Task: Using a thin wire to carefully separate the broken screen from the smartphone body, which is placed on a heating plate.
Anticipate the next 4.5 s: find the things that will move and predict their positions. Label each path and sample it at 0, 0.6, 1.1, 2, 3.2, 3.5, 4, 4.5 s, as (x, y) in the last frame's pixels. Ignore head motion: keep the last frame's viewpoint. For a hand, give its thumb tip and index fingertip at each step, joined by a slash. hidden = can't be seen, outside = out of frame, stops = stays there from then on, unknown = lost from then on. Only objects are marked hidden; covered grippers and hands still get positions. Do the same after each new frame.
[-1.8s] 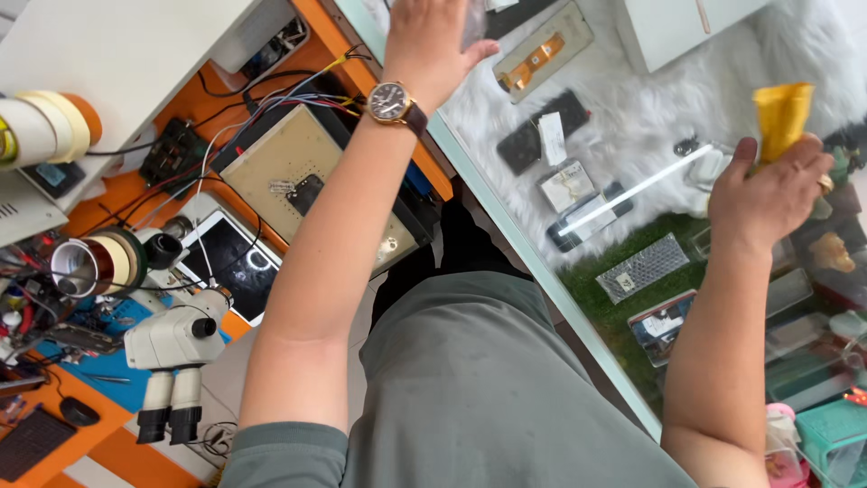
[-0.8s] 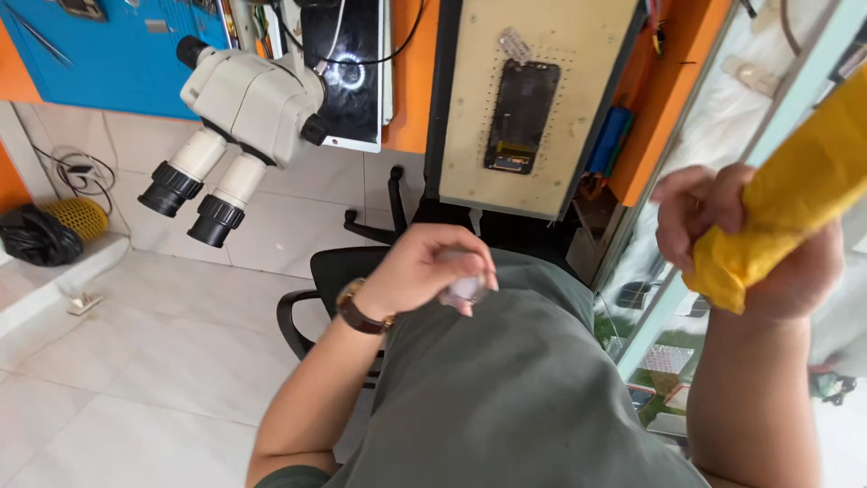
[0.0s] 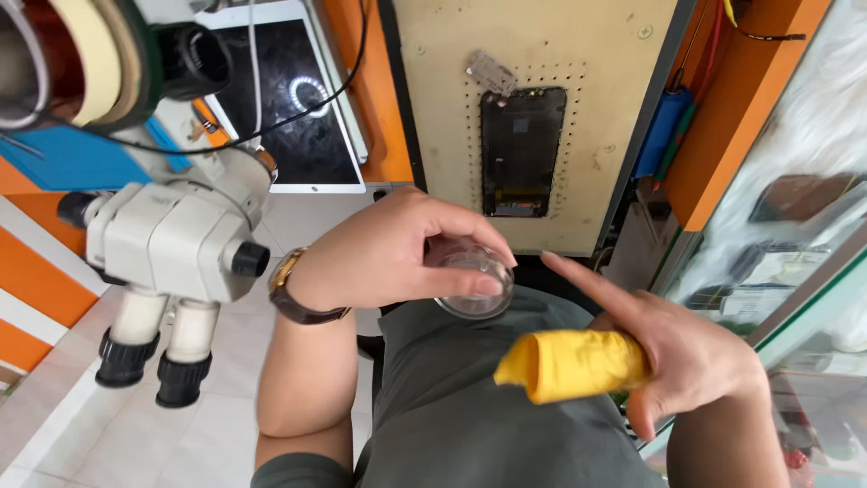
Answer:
clear plastic wire spool: (471, 279) (468, 161) (399, 120) outside outside outside outside (327, 31)
rolled yellow wire handle: (576, 366) (725, 225) (738, 221) (722, 199) (694, 186) (695, 209) (686, 208) (689, 225)
left hand: (500, 285)/(511, 269) (476, 154)/(463, 156) (421, 112)/(419, 129) outside outside outside outside/(309, 14) (311, 3)/(316, 36)
right hand: (648, 410)/(551, 264) (713, 244)/(715, 192) (727, 194)/(715, 205) (667, 168)/(672, 196) (638, 159)/(669, 171) (639, 182)/(674, 190) (628, 188)/(633, 222) (634, 205)/(634, 237)

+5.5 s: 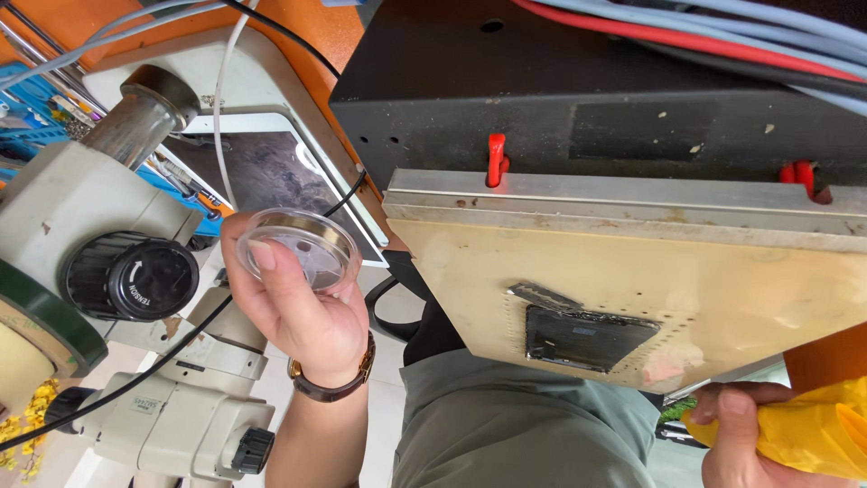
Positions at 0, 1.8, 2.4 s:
clear plastic wire spool: (298, 252) (311, 263) (322, 266)
rolled yellow wire handle: (799, 427) (819, 453) (784, 438)
left hand: (266, 248)/(290, 240) (283, 256)/(309, 250) (296, 259)/(322, 252)
right hand: (729, 379)/(725, 412) (779, 429)/(790, 414) (815, 434)/(795, 438)

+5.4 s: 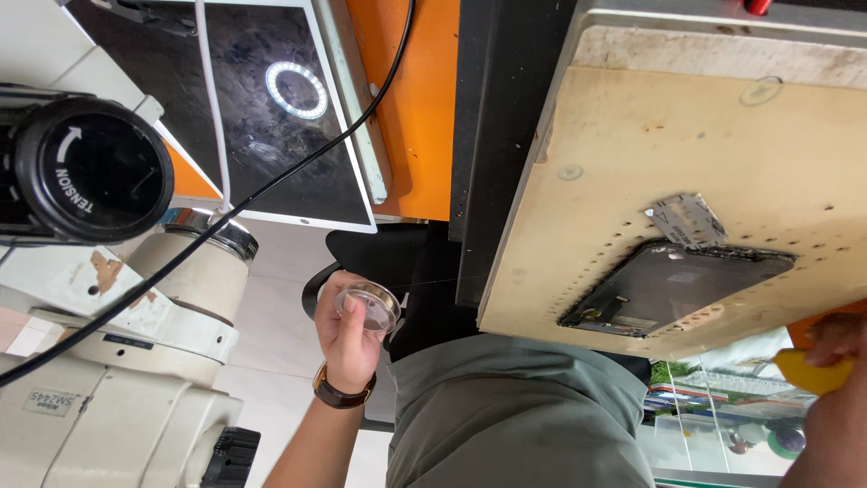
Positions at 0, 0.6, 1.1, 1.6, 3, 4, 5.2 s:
clear plastic wire spool: (368, 309) (383, 310) (400, 336) (379, 341) (353, 340) (371, 331) (359, 332)
rolled yellow wire handle: (816, 370) (810, 389) (834, 381) outside outside outside (847, 393)
left hand: (352, 298)/(370, 298) (373, 300)/(390, 292) (397, 320)/(423, 320) (366, 321)/(393, 322) (339, 320)/(368, 321) (356, 305)/(383, 306) (339, 309)/(368, 309)
right hand: (841, 363)/(832, 352) outside/(811, 381) outside outside (860, 273)/outside (824, 313)/(835, 392) (772, 333)/(774, 386)

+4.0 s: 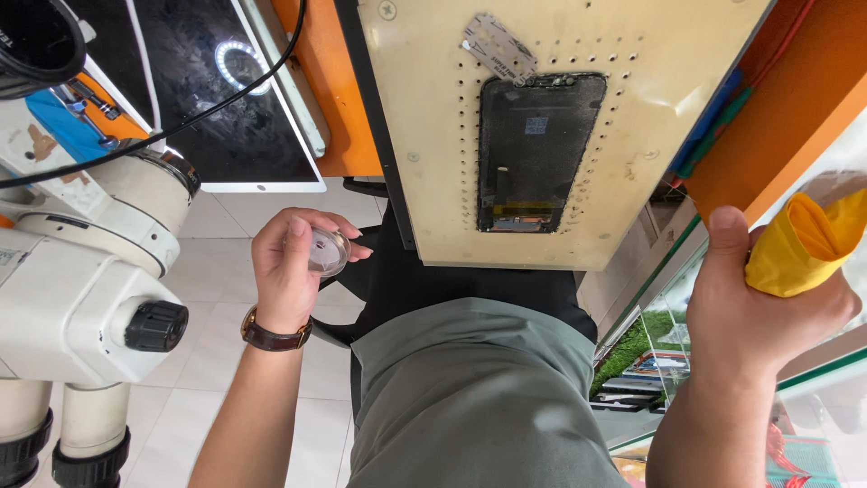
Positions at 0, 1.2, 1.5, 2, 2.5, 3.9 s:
clear plastic wire spool: (321, 251) (310, 252) (333, 248) (331, 288) (302, 292) (320, 310)
rolled yellow wire handle: (802, 248) (757, 262) (750, 281) (790, 228) (757, 216) (755, 222)
left hand: (302, 221)/(334, 233) (288, 225)/(320, 235) (316, 221)/(349, 230) (318, 266)/(351, 274) (280, 272)/(313, 276) (305, 290)/(337, 293)
right hand: (732, 201)/(751, 268) (688, 223)/(698, 273) (693, 243)/(697, 287) (729, 192)/(744, 237) (676, 177)/(698, 235) (680, 194)/(701, 238)

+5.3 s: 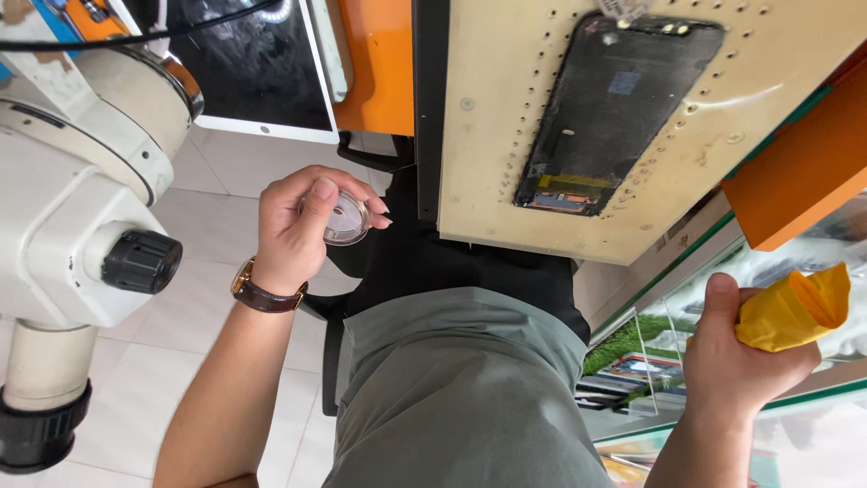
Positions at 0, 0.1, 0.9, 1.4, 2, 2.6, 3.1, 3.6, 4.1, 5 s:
clear plastic wire spool: (340, 217) (327, 226) (333, 201) (451, 201) (455, 198) (437, 245) (425, 274) (404, 270) (382, 281) (365, 273)
rolled yellow wire handle: (791, 310) (805, 306) (807, 283) (727, 310) (721, 309) (712, 309) (714, 309) (716, 306) (718, 305) (724, 292)
left hand: (330, 181)/(364, 204) (316, 194)/(352, 212) (345, 180)/(372, 176) (473, 193)/(513, 155) (475, 188)/(521, 145) (472, 206)/(484, 166) (437, 258)/(456, 268) (412, 248)/(430, 268) (390, 256)/(411, 276) (361, 244)/(384, 266)
right hand: (726, 273)/(732, 304) (735, 264)/(742, 298) (761, 235)/(760, 271) (766, 251)/(738, 293) (757, 250)/(732, 287) (747, 250)/(723, 285) (746, 251)/(732, 280) (748, 246)/(732, 277) (752, 243)/(733, 277) (765, 227)/(736, 268)

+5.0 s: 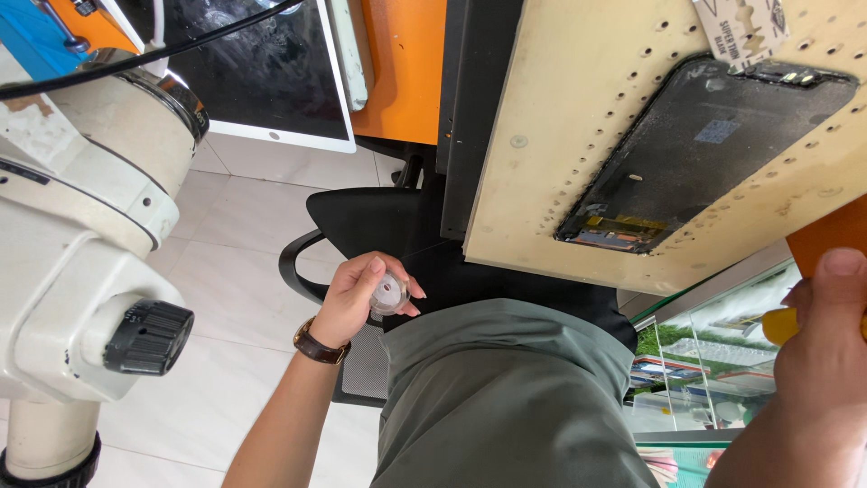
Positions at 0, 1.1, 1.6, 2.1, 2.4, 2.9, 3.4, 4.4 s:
clear plastic wire spool: (386, 293) (343, 278) (347, 273) (372, 269) (372, 277) (354, 289) (335, 313) (326, 276)
rolled yellow wire handle: (784, 325) (833, 342) (795, 349) (769, 358) (772, 349) (815, 350) (842, 313) (787, 355)
left hand: (382, 262)/(405, 283) (327, 244)/(349, 262) (333, 238)/(353, 255) (361, 228)/(379, 250) (367, 242)/(388, 263) (349, 258)/(375, 275) (325, 286)/(351, 301) (305, 242)/(332, 260)
right hand: (843, 259)/(799, 299) (760, 290)/(766, 316) (740, 300)/(741, 325) (730, 310)/(727, 329) (734, 306)/(737, 328) (777, 301)/(786, 324) (795, 257)/(799, 289) (730, 311)/(723, 338)

